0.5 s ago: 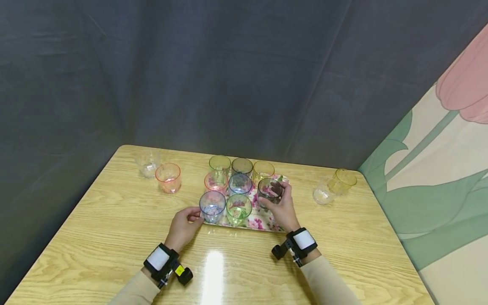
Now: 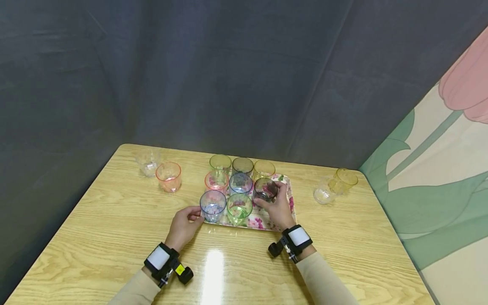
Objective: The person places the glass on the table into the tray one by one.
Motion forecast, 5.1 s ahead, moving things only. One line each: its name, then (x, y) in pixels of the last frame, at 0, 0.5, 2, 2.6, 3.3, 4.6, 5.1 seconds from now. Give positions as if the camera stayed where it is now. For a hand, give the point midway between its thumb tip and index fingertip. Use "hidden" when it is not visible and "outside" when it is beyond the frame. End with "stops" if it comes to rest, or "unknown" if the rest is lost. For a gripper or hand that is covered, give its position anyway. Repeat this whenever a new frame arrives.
left hand: (208, 214) (208, 213) (208, 213) (208, 212) (174, 184) (175, 171) (174, 178)
right hand: (269, 191) (268, 191) (303, 225) (301, 230) (301, 230) unknown

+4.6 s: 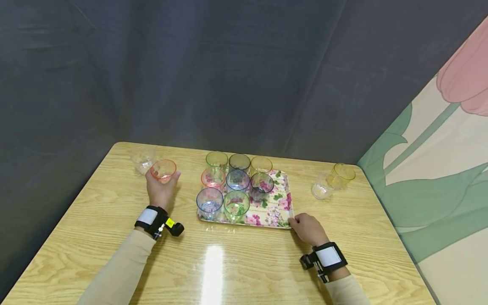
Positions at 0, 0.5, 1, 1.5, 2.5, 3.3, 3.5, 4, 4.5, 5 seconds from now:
pink glass: (164, 173) (163, 180) (170, 179) (197, 191) (256, 221) (265, 219) (274, 217) (292, 215) (280, 208) (275, 209)
left hand: (171, 170) (170, 177) (177, 177) (204, 189) (254, 213) (219, 191) (193, 184) (202, 202) (205, 206) (205, 206)

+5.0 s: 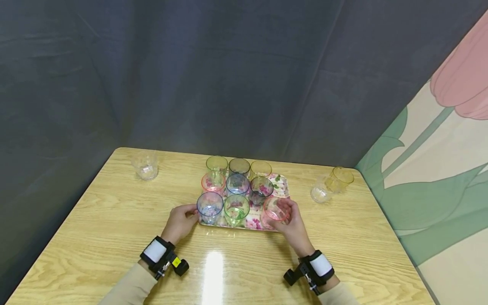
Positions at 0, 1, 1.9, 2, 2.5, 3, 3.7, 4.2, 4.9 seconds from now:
pink glass: (274, 213) (262, 211) stops
left hand: (205, 210) (205, 210) (205, 209) (205, 210) (205, 210) (197, 200) (134, 142) (143, 157) (151, 159)
right hand: (280, 210) (267, 212) (295, 208) (298, 213) (299, 231) stops

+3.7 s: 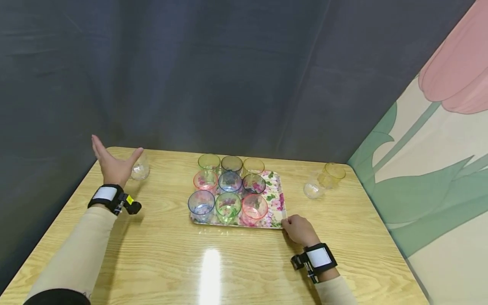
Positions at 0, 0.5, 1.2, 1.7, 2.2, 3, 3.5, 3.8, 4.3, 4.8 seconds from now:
clear glass: (139, 166) (137, 166) (137, 169) (146, 168) (169, 185) (245, 227) (253, 225) (249, 225) (262, 220) (291, 211)
left hand: (123, 142) (133, 156) (141, 158) (153, 159) (178, 178) (248, 219) (247, 211) (239, 205) (218, 187) (186, 192)
right hand: (291, 227) (290, 227) (290, 227) (291, 227) (296, 212) (265, 184) (267, 196) (255, 215) (269, 215) (299, 205)

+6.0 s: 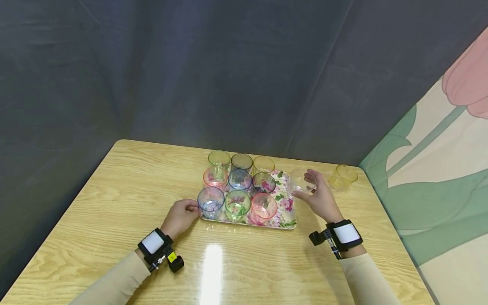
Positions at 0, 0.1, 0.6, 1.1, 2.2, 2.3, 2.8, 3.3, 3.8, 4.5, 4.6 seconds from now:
clear glass: (300, 183) (296, 181) (286, 176) stops
right hand: (307, 180) (303, 178) (291, 175) (290, 172) (297, 167) (301, 166) (341, 166) (342, 179) (341, 183) (334, 184) (333, 183)

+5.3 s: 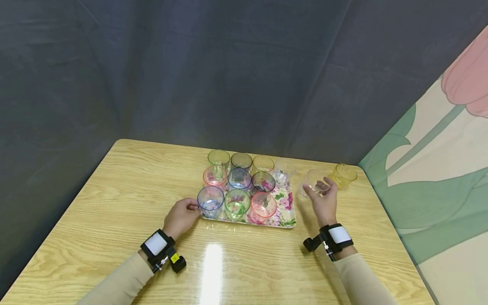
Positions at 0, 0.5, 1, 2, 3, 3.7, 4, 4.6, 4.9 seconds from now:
clear glass: (313, 185) (299, 188) (290, 193) (285, 189) stops
right hand: (320, 181) (303, 187) (294, 191) (288, 189) (343, 170) (366, 162) (361, 171) (350, 172) (349, 174)

